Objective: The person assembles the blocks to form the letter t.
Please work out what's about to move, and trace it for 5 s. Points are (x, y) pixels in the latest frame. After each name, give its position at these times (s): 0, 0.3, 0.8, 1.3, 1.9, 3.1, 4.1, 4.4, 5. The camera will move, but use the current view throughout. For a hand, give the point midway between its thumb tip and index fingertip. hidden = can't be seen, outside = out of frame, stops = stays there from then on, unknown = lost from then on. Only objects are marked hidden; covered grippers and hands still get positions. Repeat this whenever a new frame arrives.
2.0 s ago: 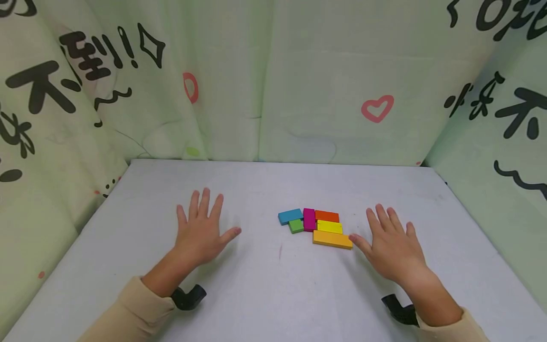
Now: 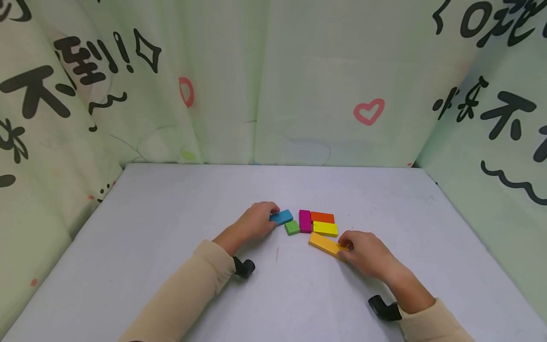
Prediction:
blue block: (281, 218) (274, 220) (267, 234) (277, 240) (290, 241) (298, 245) (307, 250) stops
long light-orange block: (327, 247) (328, 249) (328, 257) (327, 257) (327, 258) (327, 264) (328, 277) stops
left hand: (285, 216) (278, 220) (271, 232) (280, 237) (292, 240) (301, 241) (310, 248) stops
right hand: (343, 250) (343, 252) (340, 259) (337, 261) (333, 249) (330, 255) (331, 268) stops

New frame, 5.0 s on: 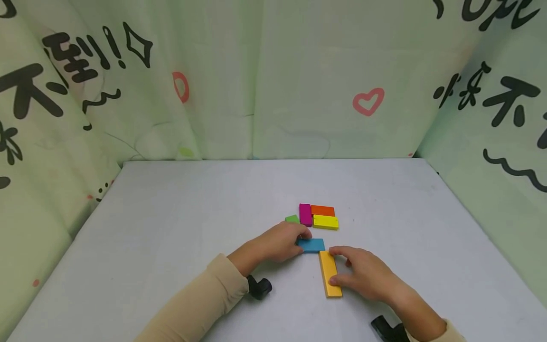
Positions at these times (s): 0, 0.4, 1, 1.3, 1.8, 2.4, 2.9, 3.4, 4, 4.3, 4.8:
yellow block: (326, 222) (326, 222) (326, 222) (326, 222) (326, 222) (326, 222) (327, 223) (329, 223) (330, 225) (333, 228) (339, 235)
left hand: (314, 244) (315, 243) (322, 251) (323, 252) (327, 253) stops
right hand: (333, 264) (333, 264) (333, 263) (337, 252) (344, 229) (341, 222) (342, 222) (340, 223) (339, 226) (343, 228) (348, 235)

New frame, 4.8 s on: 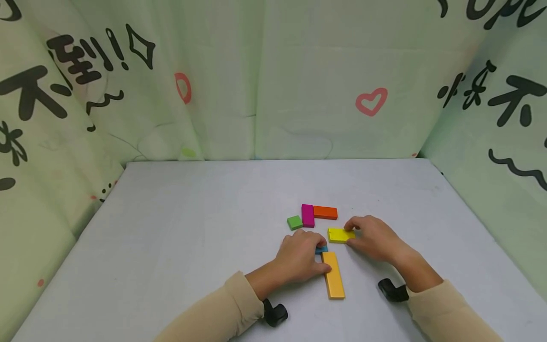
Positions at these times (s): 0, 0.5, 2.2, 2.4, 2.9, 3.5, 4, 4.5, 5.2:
yellow block: (342, 236) (342, 241) (341, 246) stops
left hand: (334, 255) (334, 256) (334, 256) (334, 256) (334, 255) (334, 256) (334, 256) (324, 237) (317, 216)
right hand: (351, 236) (351, 240) (349, 246) (349, 246) (348, 245) (348, 245) (342, 250) stops

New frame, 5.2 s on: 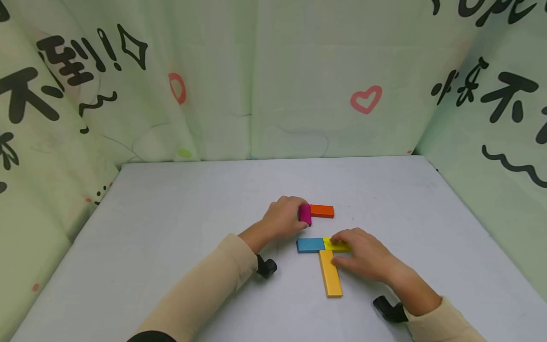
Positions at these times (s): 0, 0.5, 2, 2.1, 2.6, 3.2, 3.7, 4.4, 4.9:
magenta block: (305, 215) (305, 214) (309, 222) (309, 222) (312, 219) (315, 217) (316, 216) (316, 219) (317, 221)

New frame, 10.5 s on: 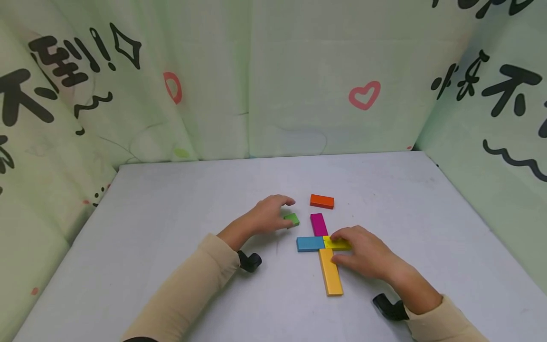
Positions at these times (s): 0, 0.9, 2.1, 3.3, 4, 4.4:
small green block: (291, 219) (293, 220) (294, 219) (299, 223) (306, 237) (311, 244)
left hand: (302, 212) (298, 216) (301, 216) (306, 222) (314, 236) (317, 244)

